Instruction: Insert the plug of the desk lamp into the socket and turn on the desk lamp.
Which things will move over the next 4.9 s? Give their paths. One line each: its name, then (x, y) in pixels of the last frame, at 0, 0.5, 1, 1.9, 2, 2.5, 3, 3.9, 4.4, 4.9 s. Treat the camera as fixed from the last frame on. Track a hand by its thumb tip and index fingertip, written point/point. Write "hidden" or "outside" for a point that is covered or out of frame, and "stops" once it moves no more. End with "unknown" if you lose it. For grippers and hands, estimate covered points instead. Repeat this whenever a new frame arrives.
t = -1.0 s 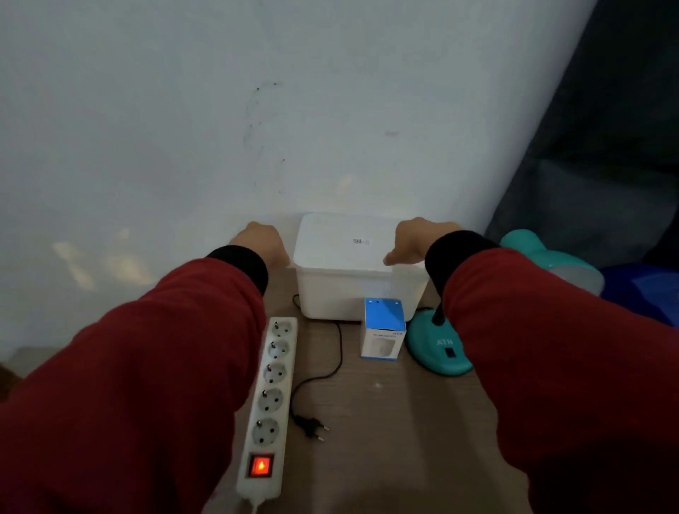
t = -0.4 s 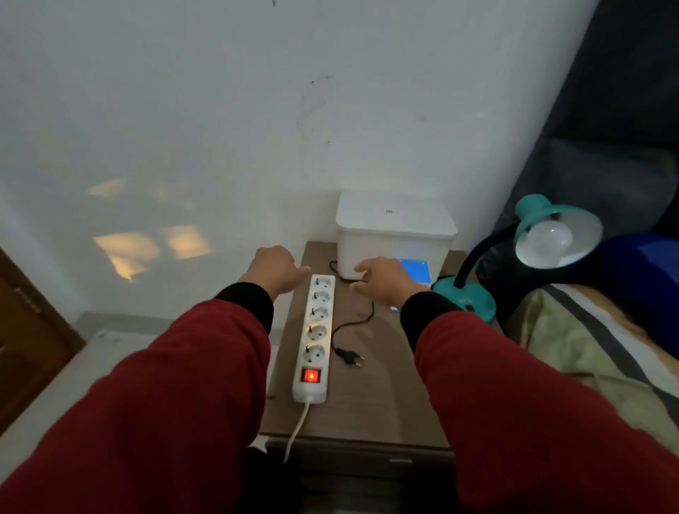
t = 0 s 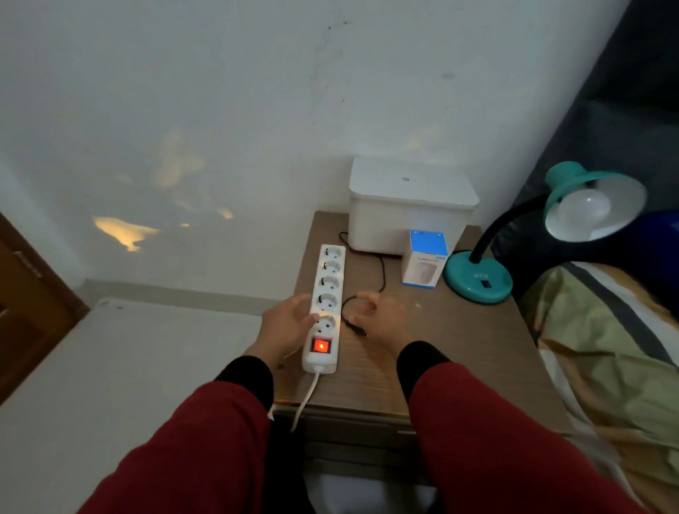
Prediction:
black lamp plug with cord: (359, 330) (358, 322) (345, 306) (322, 324) stops
left hand: (317, 312)/(311, 293) (316, 328)/(312, 305) (317, 326)/(313, 304) (316, 327)/(310, 306) (316, 328)/(309, 306) (315, 313)/(305, 306) (339, 290)/(320, 280) (479, 282)/(463, 272) (476, 300)/(465, 281) (478, 296)/(462, 288)
right hand: (351, 316)/(356, 295) (356, 325)/(354, 303) (345, 297)/(340, 273) (322, 320)/(321, 310) (322, 323)/(320, 314) (342, 322)/(332, 282) (389, 303)/(398, 287) (497, 292)/(496, 282) (493, 297)/(493, 287) (486, 297)/(489, 279)

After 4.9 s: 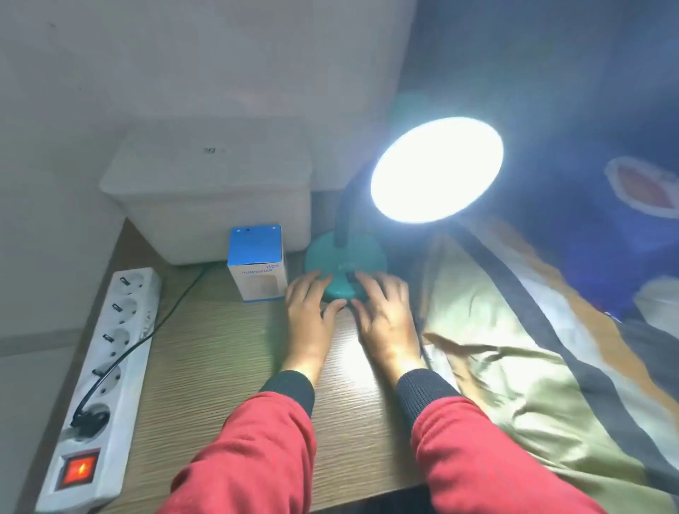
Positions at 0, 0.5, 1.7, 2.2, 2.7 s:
left hand: (343, 297)/(328, 285) (344, 299)/(330, 287) (344, 299)/(331, 289) (340, 300)/(330, 276) (329, 299)/(323, 269)

